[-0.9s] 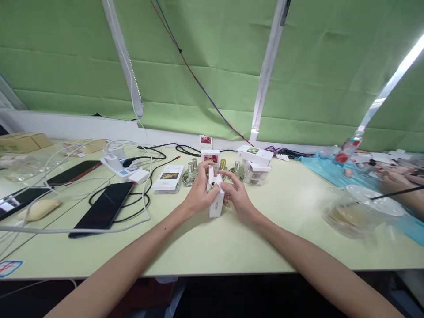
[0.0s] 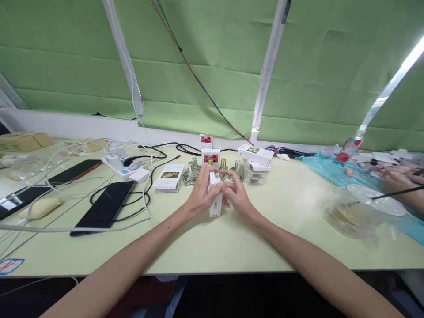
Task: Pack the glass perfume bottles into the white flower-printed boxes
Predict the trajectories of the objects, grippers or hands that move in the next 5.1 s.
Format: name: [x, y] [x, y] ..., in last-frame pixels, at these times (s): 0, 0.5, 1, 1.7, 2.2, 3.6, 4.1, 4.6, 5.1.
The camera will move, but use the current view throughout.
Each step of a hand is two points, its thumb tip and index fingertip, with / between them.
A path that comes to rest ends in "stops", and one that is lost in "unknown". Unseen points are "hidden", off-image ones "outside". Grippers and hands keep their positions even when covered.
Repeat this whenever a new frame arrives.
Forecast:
right hand: [219, 186]/[220, 175] [218, 187]/[221, 176] [219, 188]/[220, 176] [219, 186]/[221, 176] [221, 182]/[223, 175] [222, 183]/[223, 175] [226, 175]/[226, 176] [220, 176]/[217, 176] [218, 177]/[215, 183]

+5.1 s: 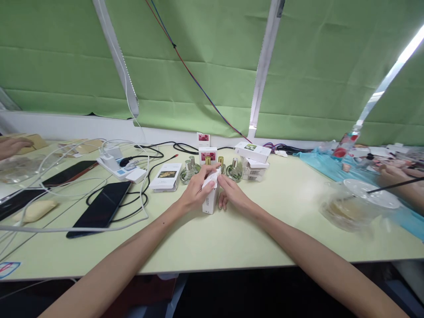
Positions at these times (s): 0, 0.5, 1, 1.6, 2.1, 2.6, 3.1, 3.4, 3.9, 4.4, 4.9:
left hand: [215, 181]/[217, 173] [208, 176]/[217, 175] [209, 179]/[216, 174] [207, 180]/[215, 174] [207, 181]/[217, 175] [206, 182]/[216, 172] [204, 180]/[214, 174] [204, 179]/[214, 175] [204, 180]/[215, 174] [207, 184]/[215, 174] [208, 184]/[216, 174]
right hand: [215, 175]/[212, 182] [219, 176]/[218, 185] stops

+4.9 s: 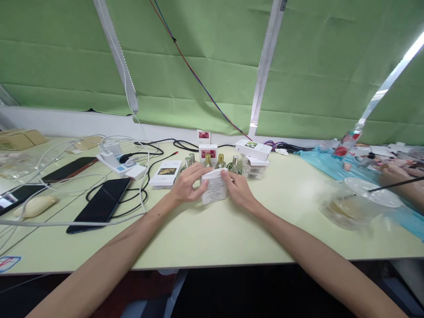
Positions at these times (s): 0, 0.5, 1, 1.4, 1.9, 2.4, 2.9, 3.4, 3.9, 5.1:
right hand: [222, 170]/[220, 184] [222, 171]/[223, 185] [222, 171]/[218, 169] [219, 176]/[217, 167] [219, 175]/[216, 168] stops

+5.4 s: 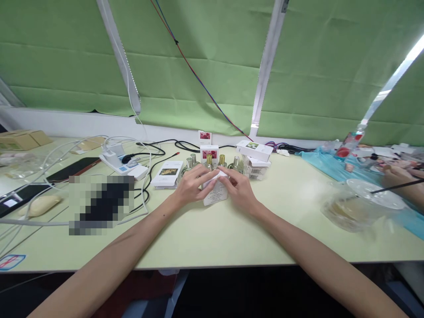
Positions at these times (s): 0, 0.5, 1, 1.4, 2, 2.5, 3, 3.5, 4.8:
white flower-printed perfume box: [215, 188] [215, 188] [215, 187] [214, 188] [214, 188] [215, 192] [219, 190] [219, 190] [231, 176]
left hand: [213, 180]/[222, 172] [214, 180]/[222, 173] [204, 171]/[213, 171] [206, 174]/[210, 174] [210, 176]/[213, 174] [217, 176]/[223, 172] [220, 176]/[221, 168] [214, 170]/[215, 171] [217, 184]/[223, 174]
right hand: [220, 177]/[216, 167] [221, 176]/[216, 169] [221, 175]/[215, 168] [221, 175]/[216, 168] [222, 173]/[217, 168] [222, 172]/[218, 168] [214, 183]/[217, 164] [208, 189]/[213, 167] [222, 174]/[227, 160]

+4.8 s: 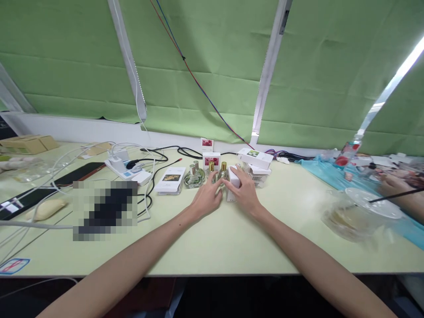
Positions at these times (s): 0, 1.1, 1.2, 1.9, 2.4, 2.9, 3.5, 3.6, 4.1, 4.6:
white flower-printed perfume box: [233, 183] [232, 182] [232, 181] [228, 180] [227, 175] [227, 172] stops
left hand: [219, 190]/[225, 181] [220, 191]/[225, 185] [220, 191]/[225, 184] [217, 192]/[220, 188] stops
right hand: [224, 180]/[229, 167] [225, 180]/[228, 167] [225, 180]/[229, 166] [223, 180]/[227, 166] [222, 175]/[225, 170] [223, 171]/[223, 167] [223, 171]/[223, 164] [223, 171]/[223, 164] [226, 169]/[222, 165] [224, 165]/[223, 163]

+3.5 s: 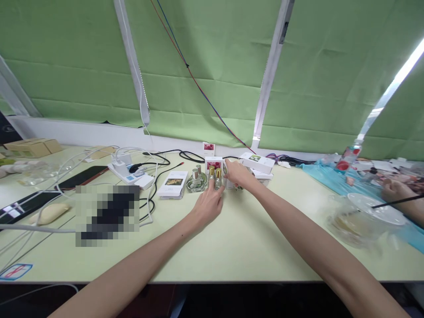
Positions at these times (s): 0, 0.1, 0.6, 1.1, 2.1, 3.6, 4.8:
right hand: [226, 176]/[226, 168] [226, 176]/[226, 168] [229, 173]/[225, 169] [227, 169]/[225, 167] [235, 166]/[230, 164] [230, 166]/[227, 163] [228, 165]/[225, 157]

